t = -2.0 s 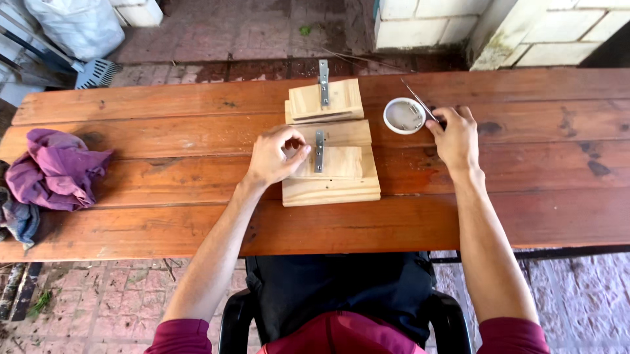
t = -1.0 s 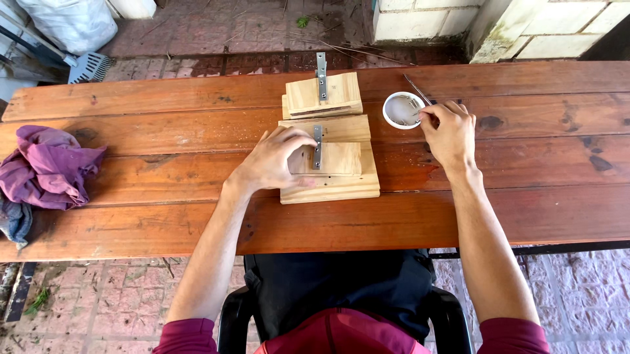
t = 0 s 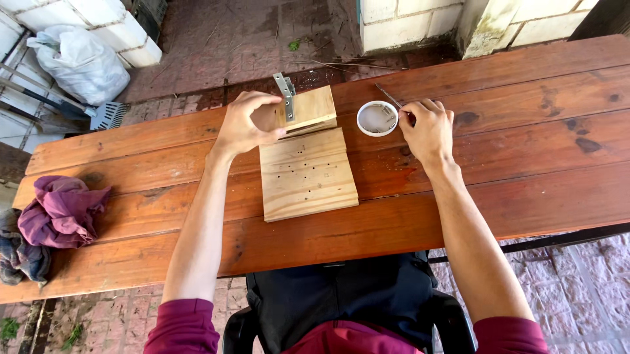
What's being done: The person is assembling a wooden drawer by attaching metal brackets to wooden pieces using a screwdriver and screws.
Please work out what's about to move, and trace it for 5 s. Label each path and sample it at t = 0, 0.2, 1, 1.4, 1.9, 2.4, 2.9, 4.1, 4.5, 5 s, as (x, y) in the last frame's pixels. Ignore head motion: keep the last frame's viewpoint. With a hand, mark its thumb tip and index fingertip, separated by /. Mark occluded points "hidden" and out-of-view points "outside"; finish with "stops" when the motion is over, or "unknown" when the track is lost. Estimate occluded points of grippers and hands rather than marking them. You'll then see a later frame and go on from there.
wooden side piece with metal bracket: (294, 110) (299, 105) (295, 104) (295, 104) (294, 104) (297, 102) (295, 105) (292, 106) (261, 143) (225, 190)
square wooden board with holes: (307, 174) (307, 174) (307, 174) (307, 174) (307, 174) (307, 174) (307, 174) (307, 174) (307, 174) (284, 186)
left hand: (286, 134)/(282, 100) (289, 128)/(287, 96) (269, 148)/(258, 138) (282, 119)/(247, 75) (286, 137)/(251, 86) (268, 118)/(258, 94) (274, 118)/(262, 100) (277, 131)/(246, 84) (248, 149)/(233, 123) (208, 145)/(228, 174)
right hand: (401, 115)/(402, 114) (401, 114)/(402, 113) (391, 114)/(394, 113) (305, 126)/(316, 86) (303, 126)/(321, 81) (306, 115)/(343, 79) (306, 112)/(335, 80) (313, 117)/(333, 74) (310, 160)/(320, 118) (318, 206)/(322, 196)

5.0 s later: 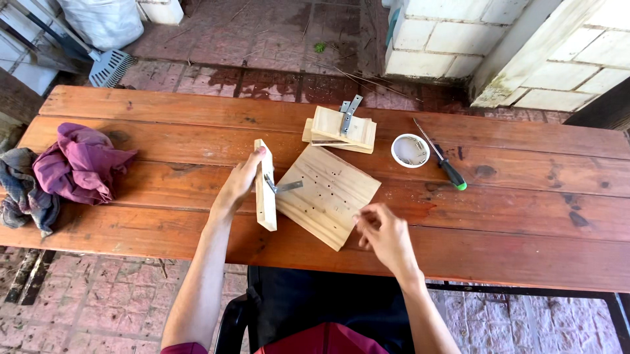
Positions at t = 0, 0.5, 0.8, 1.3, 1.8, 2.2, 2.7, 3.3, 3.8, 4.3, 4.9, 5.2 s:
wooden side piece with metal bracket: (266, 185) (261, 184) (274, 186) (292, 197) (287, 194) (296, 188) (307, 184) stops
square wooden board with holes: (326, 196) (325, 205) (329, 209) (330, 198) (324, 195) (339, 191) (347, 185) stops
left hand: (270, 142)/(271, 170) (262, 140)/(271, 165) (276, 144)/(284, 157) (300, 164)/(288, 189) (286, 161)/(275, 188) (300, 152)/(297, 170) (319, 145)/(306, 161) (316, 148)/(311, 149) (315, 146)/(314, 141) (317, 148)/(316, 146) stops
right hand: (355, 222)/(359, 213) (365, 207)/(377, 199) (355, 266)/(353, 213) (305, 256)/(332, 223) (337, 234)/(359, 202) (343, 234)/(375, 208) (348, 226)/(380, 203) (324, 225)/(337, 190) (323, 226)/(337, 190) (326, 226)/(337, 190) (327, 231)/(339, 184) (426, 148)/(425, 144)

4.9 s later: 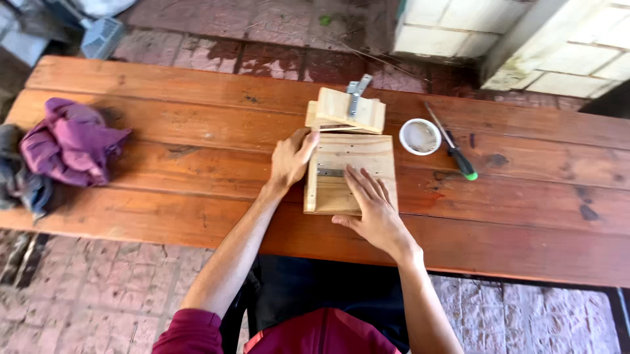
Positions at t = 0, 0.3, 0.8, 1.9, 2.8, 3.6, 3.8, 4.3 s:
wooden side piece with metal bracket: (312, 170) (326, 168) (330, 165) (311, 163) stops
right hand: (329, 223)/(343, 173) (437, 137)/(435, 132) (428, 135)/(429, 134) (324, 172)/(324, 169) (331, 169)/(331, 168) (330, 172)/(331, 171) (323, 177)/(329, 169) (323, 180)/(328, 167)

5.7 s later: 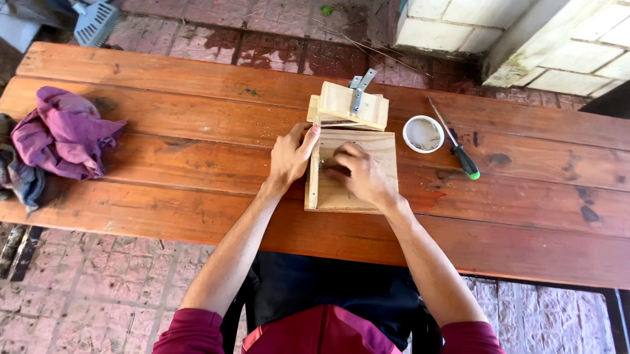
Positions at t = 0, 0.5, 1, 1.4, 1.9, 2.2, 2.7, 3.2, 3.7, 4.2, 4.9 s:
screwdriver with black and green handle: (457, 147) (457, 147) (550, 118) (372, 136) (351, 132) (349, 132) (347, 135) (337, 136) (340, 134) (328, 128) (332, 135)
wooden side piece with metal bracket: (313, 166) (324, 163) (320, 182) stops
left hand: (319, 128)/(318, 129) (319, 128)/(318, 130) (302, 124)/(303, 115) (347, 165)/(361, 135) (339, 155)/(337, 153) (338, 155)/(334, 154) (343, 158)/(339, 154) (339, 156)/(339, 150) (338, 157)/(336, 149) (336, 153)/(328, 147) (337, 154)/(331, 145)
right hand: (326, 173)/(333, 165) (436, 148)/(446, 140) (560, 127)/(574, 115) (393, 126)/(400, 101) (349, 132)/(356, 107) (347, 133)/(351, 108) (349, 139)/(355, 119) (345, 135)/(357, 129) (338, 138)/(347, 128) (323, 132)/(344, 118) (309, 114)/(355, 123)

